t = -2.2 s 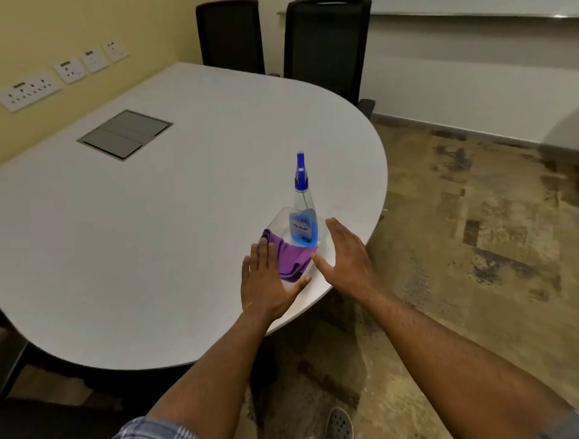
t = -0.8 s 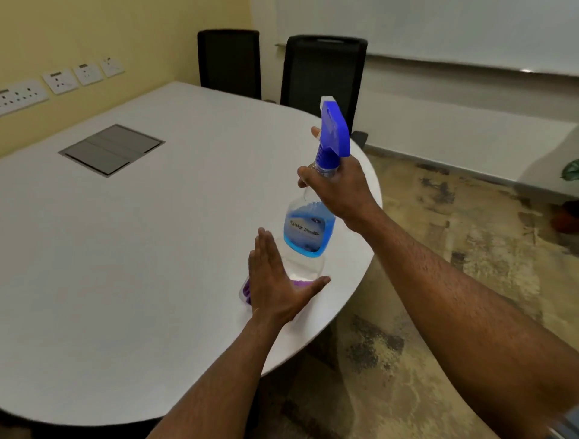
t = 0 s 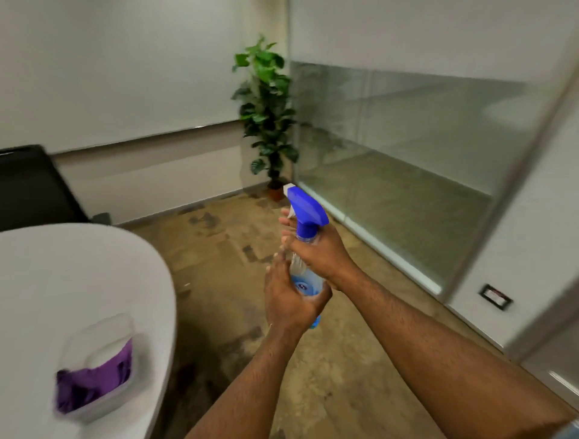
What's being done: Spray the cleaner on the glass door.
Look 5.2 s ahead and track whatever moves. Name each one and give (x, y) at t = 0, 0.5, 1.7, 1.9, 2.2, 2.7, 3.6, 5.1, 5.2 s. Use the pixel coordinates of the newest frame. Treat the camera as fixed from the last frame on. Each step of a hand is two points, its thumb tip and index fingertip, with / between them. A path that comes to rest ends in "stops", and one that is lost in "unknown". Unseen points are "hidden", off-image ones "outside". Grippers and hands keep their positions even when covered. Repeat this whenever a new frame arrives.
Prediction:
spray bottle of blue cleaner: (306, 258) outside outside outside outside outside outside hidden hidden
left hand: (330, 282)/(288, 248) outside/(544, 253) outside outside outside outside outside outside outside
right hand: (285, 240)/(282, 212) (548, 245)/(561, 218) outside outside outside outside outside unknown

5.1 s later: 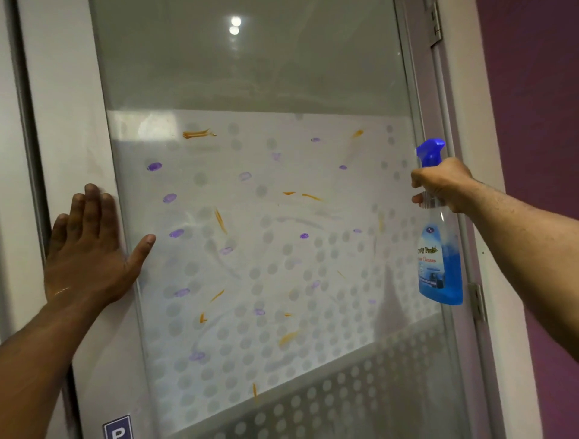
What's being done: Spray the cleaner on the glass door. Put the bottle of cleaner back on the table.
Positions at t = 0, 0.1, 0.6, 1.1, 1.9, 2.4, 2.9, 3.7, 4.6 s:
spray bottle of blue cleaner: (437, 226) (443, 239) (395, 275) (282, 335) (369, 374) (439, 384) outside outside hidden
left hand: (148, 234)/(98, 189) (149, 235)/(99, 190) (149, 237)/(99, 193) (148, 238)/(100, 194) (150, 238)/(102, 195) (151, 240)/(101, 194) (182, 350)/(133, 308) outside unknown
right hand: (414, 184)/(422, 183) (418, 195)/(426, 194) (366, 232)/(371, 231) (253, 274)/(256, 272) (352, 319)/(353, 320) (410, 330)/(416, 324) (341, 381)/(342, 350) outside unknown

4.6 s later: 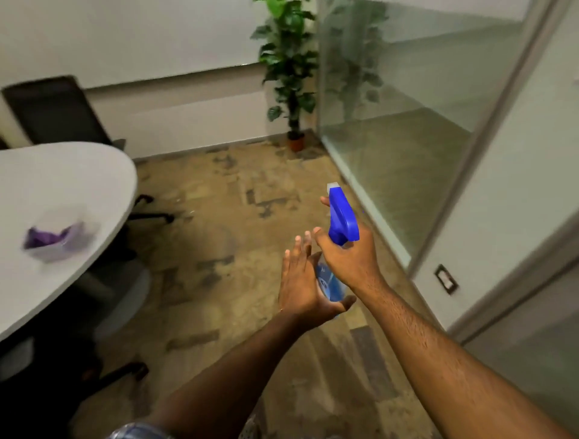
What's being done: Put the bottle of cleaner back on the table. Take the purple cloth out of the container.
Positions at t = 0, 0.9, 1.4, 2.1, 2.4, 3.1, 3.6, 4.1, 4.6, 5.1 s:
spray bottle of blue cleaner: (333, 258) (76, 291) (65, 249) (88, 183) stops
purple cloth: (47, 237) (47, 237) (47, 237) (47, 237) (47, 237) (47, 237) (51, 233) (58, 240) stops
left hand: (349, 293)/(315, 236) (89, 318)/(55, 285) (77, 259)/(40, 239) (61, 231)/(17, 235) (64, 231)/(20, 238) stops
right hand: (309, 230)/(317, 195) outside outside (50, 163)/(56, 154) (51, 166)/(57, 158) (60, 175)/(77, 164) (54, 226)/(57, 218) (66, 226)/(68, 223) (71, 234)/(71, 230) (71, 241)/(74, 231)

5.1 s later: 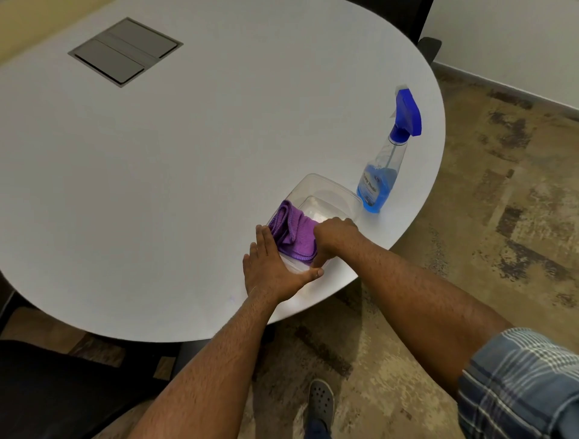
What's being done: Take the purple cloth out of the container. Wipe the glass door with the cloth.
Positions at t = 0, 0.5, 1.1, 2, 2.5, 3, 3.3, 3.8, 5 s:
purple cloth: (296, 234) (305, 232) (319, 228) (389, 290) outside hidden hidden hidden hidden
left hand: (322, 268)/(264, 224) (321, 266)/(264, 223) (302, 232)/(299, 218) (350, 252)/(337, 245) outside unknown
right hand: (314, 263)/(322, 236) (324, 211)/(322, 209) (331, 198)/(328, 192) (483, 283)/(493, 262) unknown

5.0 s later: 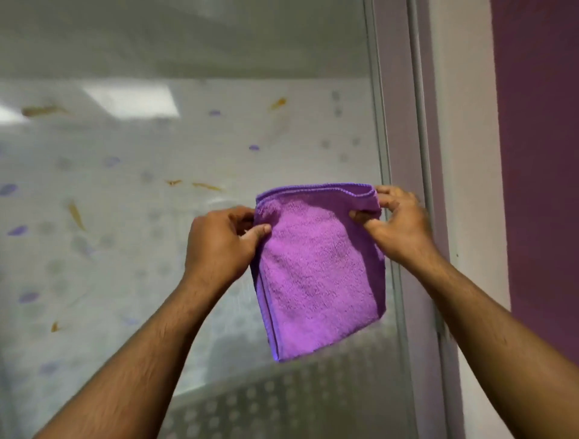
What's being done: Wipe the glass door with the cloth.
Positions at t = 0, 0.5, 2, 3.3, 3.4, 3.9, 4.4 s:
purple cloth: (318, 267) (332, 152) (347, 117) (323, 128) (276, 121) (254, 128) (245, 120)
left hand: (268, 226)/(265, 217) (289, 113)/(285, 105) (172, 75)/(144, 30) (175, 75)/(144, 27) (171, 71)/(144, 27) (174, 76)/(144, 33) (71, 77)/(29, 27)
right hand: (351, 211)/(356, 198) (352, 100)/(363, 97) (311, 99)/(334, 70) (272, 109)/(299, 76) (228, 111)/(244, 68) (204, 133)/(202, 97) (189, 108)/(205, 66)

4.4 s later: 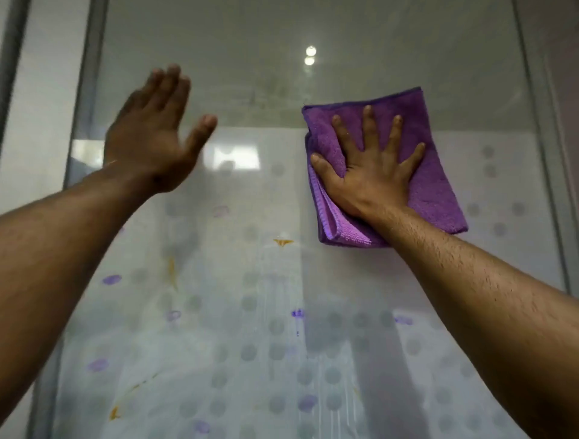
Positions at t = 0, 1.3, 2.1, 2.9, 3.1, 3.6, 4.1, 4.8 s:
purple cloth: (380, 172) (285, 184) (283, 223) (198, 167) (201, 267) (154, 197) (181, 200) (237, 224)
left hand: (209, 118)/(182, 74) (58, 189)/(44, 146) (61, 189)/(41, 147) (59, 189)/(36, 145) (55, 188)/(30, 144) (54, 185)/(20, 140) (53, 187)/(27, 142) (74, 209)/(49, 157)
right hand: (316, 155)/(340, 112) (209, 187)/(239, 131) (218, 210)/(231, 159) (140, 175)/(137, 134) (160, 274)/(141, 244) (92, 231)/(98, 160) (127, 240)/(126, 159) (179, 236)/(200, 179)

